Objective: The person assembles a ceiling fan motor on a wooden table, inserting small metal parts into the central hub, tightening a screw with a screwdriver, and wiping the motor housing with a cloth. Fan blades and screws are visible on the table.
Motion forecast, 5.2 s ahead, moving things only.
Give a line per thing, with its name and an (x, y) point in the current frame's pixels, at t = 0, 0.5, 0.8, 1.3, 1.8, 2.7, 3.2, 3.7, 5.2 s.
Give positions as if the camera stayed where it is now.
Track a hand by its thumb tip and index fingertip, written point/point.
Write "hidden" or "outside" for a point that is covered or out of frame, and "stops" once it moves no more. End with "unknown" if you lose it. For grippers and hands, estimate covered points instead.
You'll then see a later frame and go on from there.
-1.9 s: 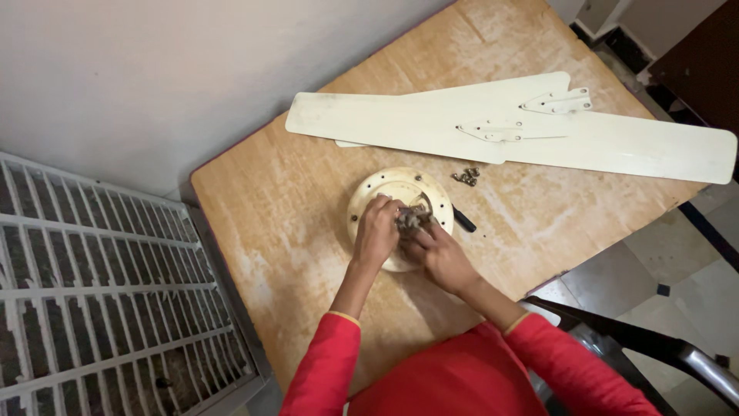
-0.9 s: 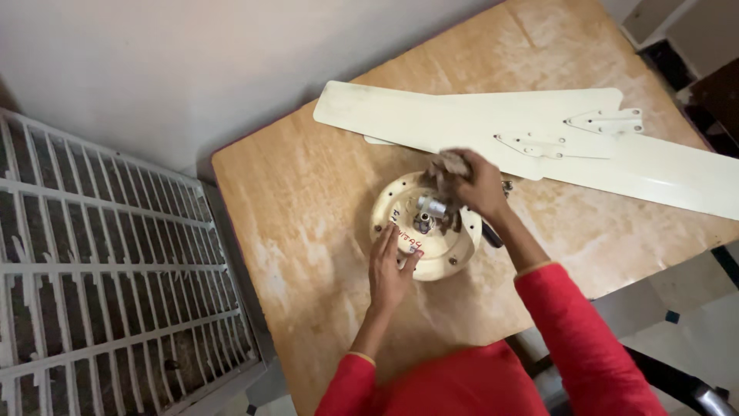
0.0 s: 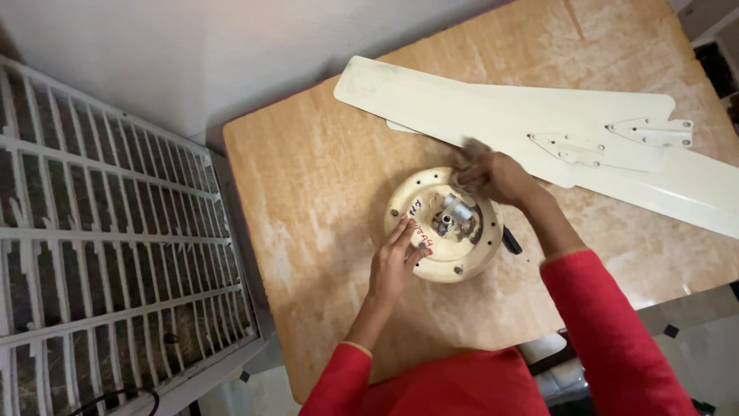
grey-brown cleaning cloth: (471, 165) (509, 203) (503, 255) (462, 283) (508, 222) (382, 212) (429, 264) (391, 215) (436, 247)
left hand: (431, 250)/(411, 219) (434, 256)/(411, 231) (437, 255)/(411, 231) (436, 276)/(439, 260) (417, 265)/(401, 239) (392, 259)/(388, 237) (400, 259)/(382, 220) (393, 252)/(391, 230) (407, 256)/(401, 221)
right hand: (476, 183)/(460, 178) (498, 223)/(494, 202) (474, 278)/(473, 251) (473, 285)/(469, 255) (498, 245)/(517, 216) (389, 232)/(384, 206) (443, 287)/(435, 258) (395, 235)/(392, 210) (439, 270)/(440, 244)

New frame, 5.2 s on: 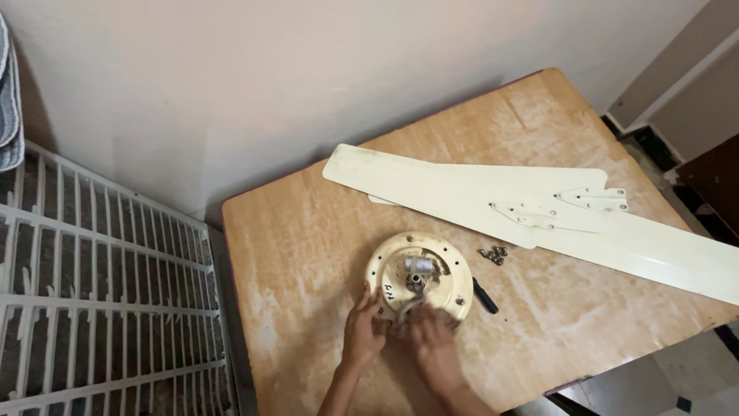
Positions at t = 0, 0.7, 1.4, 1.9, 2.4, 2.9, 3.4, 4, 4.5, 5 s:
round cream ceiling fan motor: (418, 283) (419, 286) (416, 289) (419, 292) (402, 307) (397, 302) (399, 300) (400, 300) (403, 301) (411, 308)
grey-brown cleaning cloth: (413, 313) (452, 294) (440, 304) (452, 274) (443, 316) (444, 246) (360, 276) (440, 271) (449, 262) (393, 363)
left hand: (387, 324)/(380, 289) (399, 313)/(375, 289) (393, 295)/(383, 274) (425, 288)/(415, 276) (406, 310)/(396, 298) (419, 336)/(373, 299) (422, 338)/(376, 289) (421, 337)/(376, 292) (404, 344)/(390, 317) (362, 304)/(359, 290)
right hand: (418, 337)/(416, 310) (456, 317)/(453, 287) (449, 328)/(443, 296) (462, 296)/(455, 266) (457, 339)/(446, 305) (452, 262)/(442, 229) (372, 280)/(354, 283) (458, 288)/(440, 280) (454, 285)/(447, 270) (413, 395)/(392, 368)

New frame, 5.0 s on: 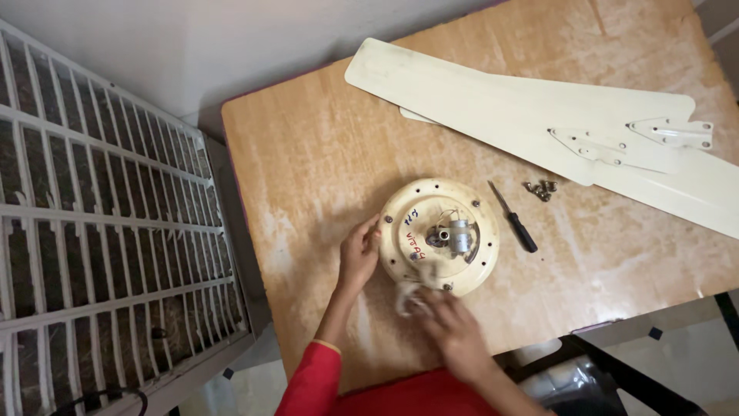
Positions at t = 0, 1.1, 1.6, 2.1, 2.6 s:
grey-brown cleaning cloth: (416, 294) (391, 232) (391, 264) (407, 260) (474, 251)
left hand: (381, 230)/(378, 213) (369, 230)/(372, 233) (369, 235)/(372, 234) (396, 241)/(376, 225) (396, 237)/(378, 217)
right hand: (435, 326)/(416, 299) (390, 261)/(392, 230) (406, 285)/(409, 255) (408, 286)/(410, 257) (489, 243)/(484, 230)

